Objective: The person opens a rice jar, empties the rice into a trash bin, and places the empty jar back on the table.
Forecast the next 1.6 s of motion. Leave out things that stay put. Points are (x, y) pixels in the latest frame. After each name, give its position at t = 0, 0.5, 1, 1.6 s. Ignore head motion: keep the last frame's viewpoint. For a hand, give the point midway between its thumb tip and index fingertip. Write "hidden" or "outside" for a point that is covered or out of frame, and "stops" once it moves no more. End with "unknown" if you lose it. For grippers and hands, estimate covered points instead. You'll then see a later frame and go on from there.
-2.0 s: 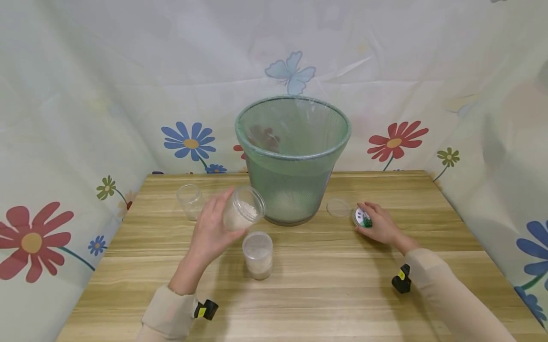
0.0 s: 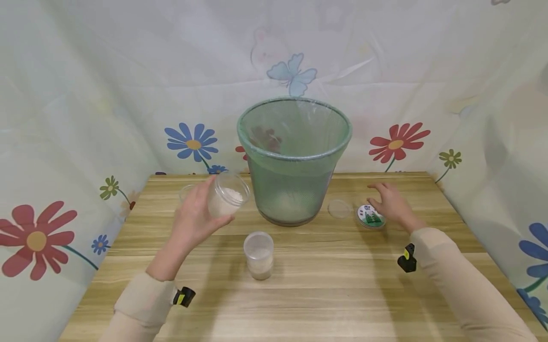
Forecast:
wide clear plastic jar: (228, 195) (220, 181) (209, 164) (204, 145)
left hand: (230, 196) (222, 182) (211, 165) (207, 147)
right hand: (370, 192) (372, 176) (367, 159) (362, 132)

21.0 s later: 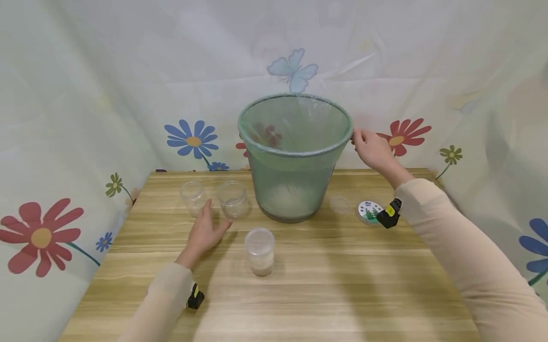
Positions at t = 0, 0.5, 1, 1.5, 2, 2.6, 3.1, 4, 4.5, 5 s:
narrow clear rice jar: (260, 253) (260, 253) (260, 253) (260, 253) (260, 253) (260, 253) (260, 253) (267, 249) (274, 240) (280, 233)
small translucent jar lid: (259, 241) (259, 241) (259, 241) (259, 241) (259, 241) (259, 242) (260, 242) (269, 240) (279, 233) (290, 226)
left hand: (226, 209) (224, 214) (231, 223) (237, 232) (250, 248) (264, 253) (268, 253) (272, 252) (275, 243) (279, 236)
right hand: (354, 136) (349, 158) (344, 175) (342, 186) (336, 196) (326, 202) (314, 206) (305, 209) (301, 211) (296, 214)

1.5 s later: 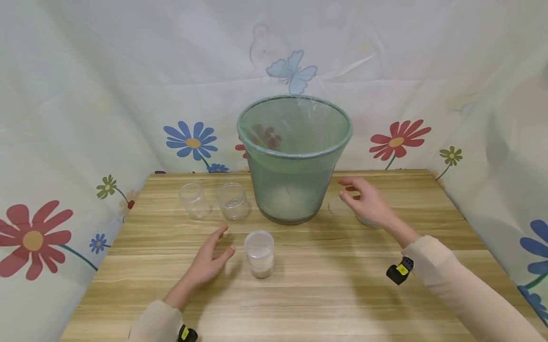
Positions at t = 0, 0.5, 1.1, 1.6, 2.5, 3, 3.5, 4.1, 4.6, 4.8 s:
narrow clear rice jar: (259, 256) (259, 256) (260, 255) (260, 255) (267, 251) (274, 242) (279, 235) (282, 228) (283, 225) (283, 223)
small translucent jar lid: (259, 244) (259, 244) (259, 244) (259, 244) (268, 241) (279, 235) (290, 228) (298, 219) (302, 215) (304, 214)
left hand: (236, 234) (249, 250) (264, 255) (268, 255) (272, 254) (274, 245) (278, 237) (281, 230) (284, 226) (285, 224)
right hand: (342, 187) (335, 197) (326, 203) (313, 207) (304, 211) (301, 213) (296, 215) (298, 212) (302, 212) (303, 211)

